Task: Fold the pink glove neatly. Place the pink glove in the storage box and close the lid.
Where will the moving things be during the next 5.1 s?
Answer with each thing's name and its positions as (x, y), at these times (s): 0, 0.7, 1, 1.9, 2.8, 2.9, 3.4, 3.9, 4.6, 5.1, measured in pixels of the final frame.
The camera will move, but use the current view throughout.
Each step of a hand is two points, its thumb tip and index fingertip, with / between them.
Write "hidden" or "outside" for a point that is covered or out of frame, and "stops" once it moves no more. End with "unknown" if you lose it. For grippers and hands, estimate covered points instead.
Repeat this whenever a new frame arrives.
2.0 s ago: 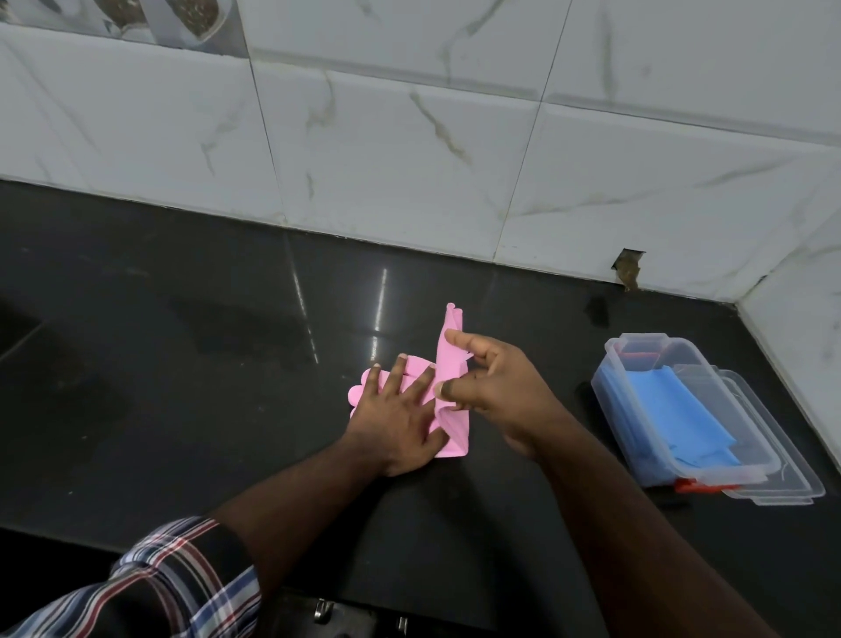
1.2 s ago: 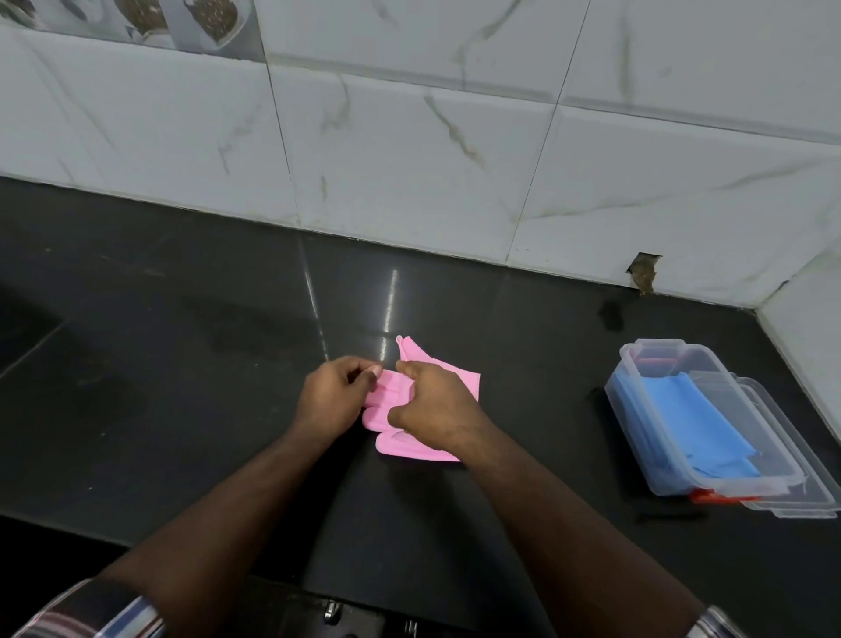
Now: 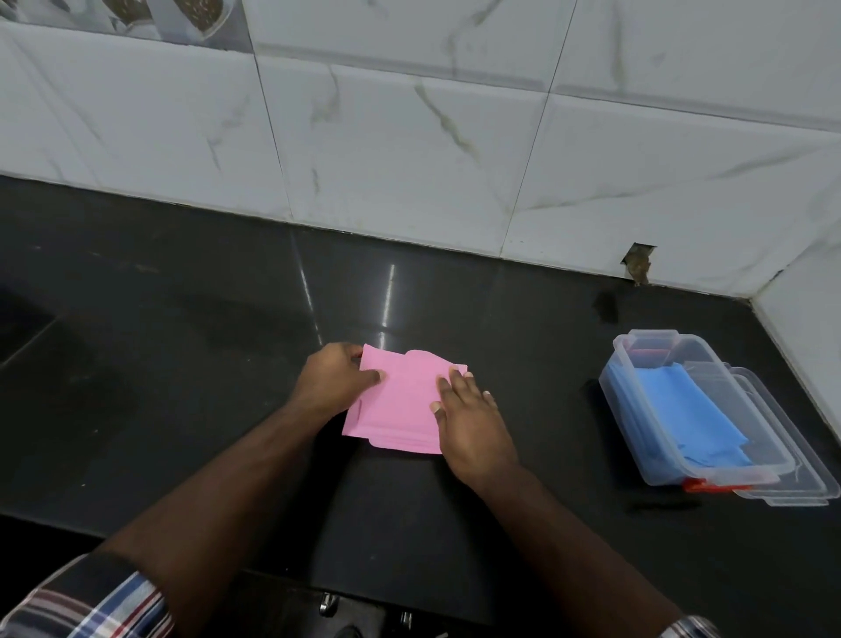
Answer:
pink rubber glove: (405, 399) (421, 400) (427, 400) (432, 402) (428, 407) (428, 407) (428, 407) (411, 385) (401, 383) (454, 358)
clear storage box with red latches: (691, 412) (691, 412) (691, 412) (691, 412) (699, 418) (701, 417) (596, 402) (601, 408) (599, 418) (599, 418)
left hand: (378, 372)/(377, 365) (394, 377)/(394, 344) (436, 410)/(423, 358) (438, 420)/(420, 360) (658, 410)/(645, 401) (665, 410)/(661, 403) (550, 379)/(531, 373) (473, 465)/(458, 391) (444, 415)/(439, 412) (400, 292)/(417, 312)
right hand: (438, 402)/(440, 372) (453, 406)/(449, 378) (452, 411)/(449, 373) (447, 424)/(447, 375) (710, 404)/(729, 370) (716, 410)/(735, 381) (610, 392)/(620, 363) (518, 372)/(518, 344) (486, 375)/(488, 355) (484, 328)/(505, 300)

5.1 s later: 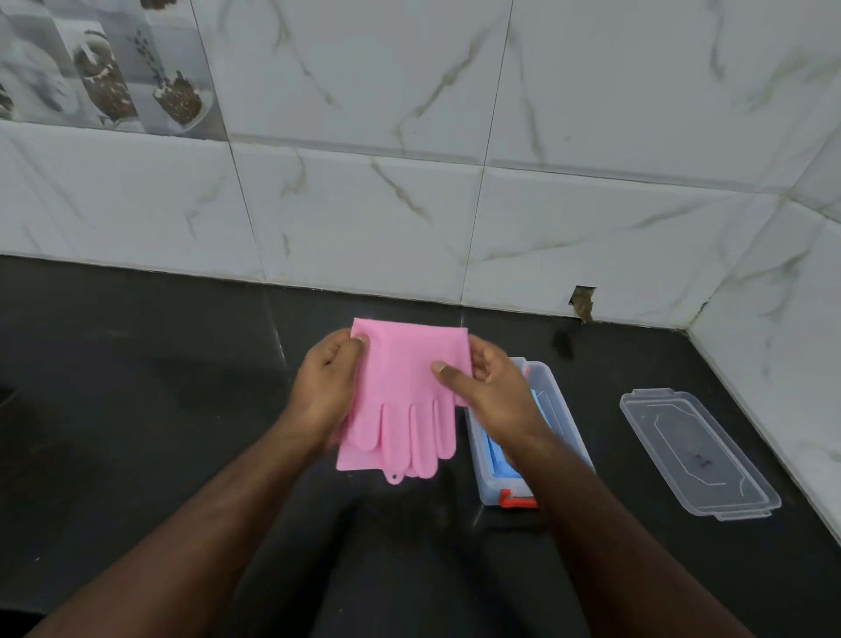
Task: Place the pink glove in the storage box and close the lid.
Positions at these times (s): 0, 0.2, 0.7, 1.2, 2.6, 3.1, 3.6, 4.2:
pink rubber glove: (403, 395) (435, 393) (504, 410) (530, 415) (521, 420) (515, 407) (521, 399) (525, 425)
left hand: (357, 340)/(373, 357) (385, 344)/(404, 351) (453, 365)/(462, 375) (503, 413)/(487, 367) (494, 445)/(494, 407) (501, 450)/(495, 422) (521, 440)/(511, 426) (644, 465)/(644, 443)
right hand: (433, 367)/(452, 341) (468, 356)/(461, 350) (520, 394)/(543, 352) (546, 408)/(563, 362) (539, 448)/(532, 414) (526, 450)/(518, 428) (522, 435)/(518, 426) (646, 454)/(643, 453)

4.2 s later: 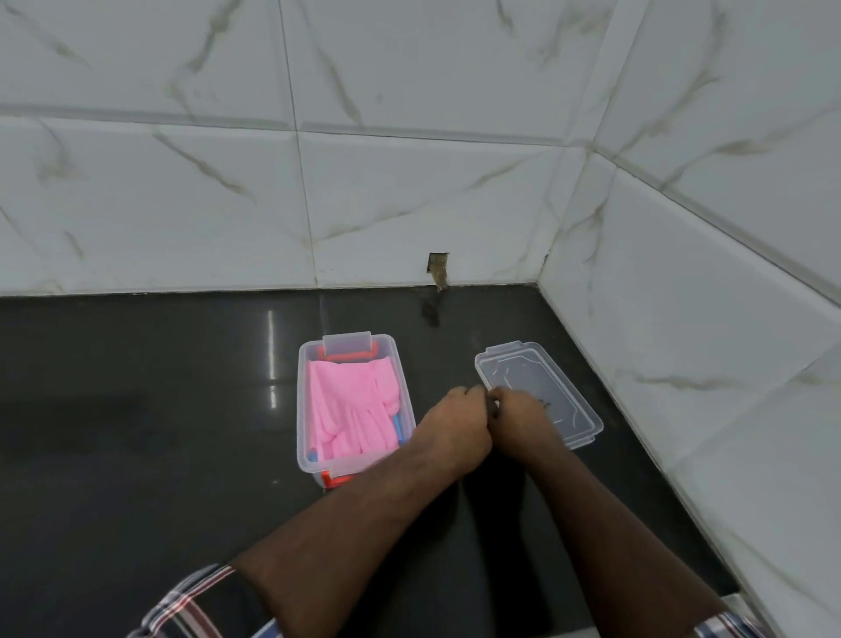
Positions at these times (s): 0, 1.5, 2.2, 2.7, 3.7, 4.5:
clear storage box with red latches: (355, 410) (355, 410) (355, 410) (355, 410) (357, 411) (317, 405)
clear plastic lid: (541, 392) (418, 332) (358, 391) (353, 400) (357, 398) (317, 390)
left hand: (479, 424)/(482, 401) (386, 313)/(403, 335) (306, 372)/(313, 372) (300, 379)/(311, 382) (288, 391)/(303, 367) (307, 438)/(298, 424)
right hand: (485, 412)/(486, 410) (381, 355)/(374, 350) (409, 377)/(406, 367) (401, 381)/(394, 388) (400, 377)/(411, 351) (343, 437)/(320, 407)

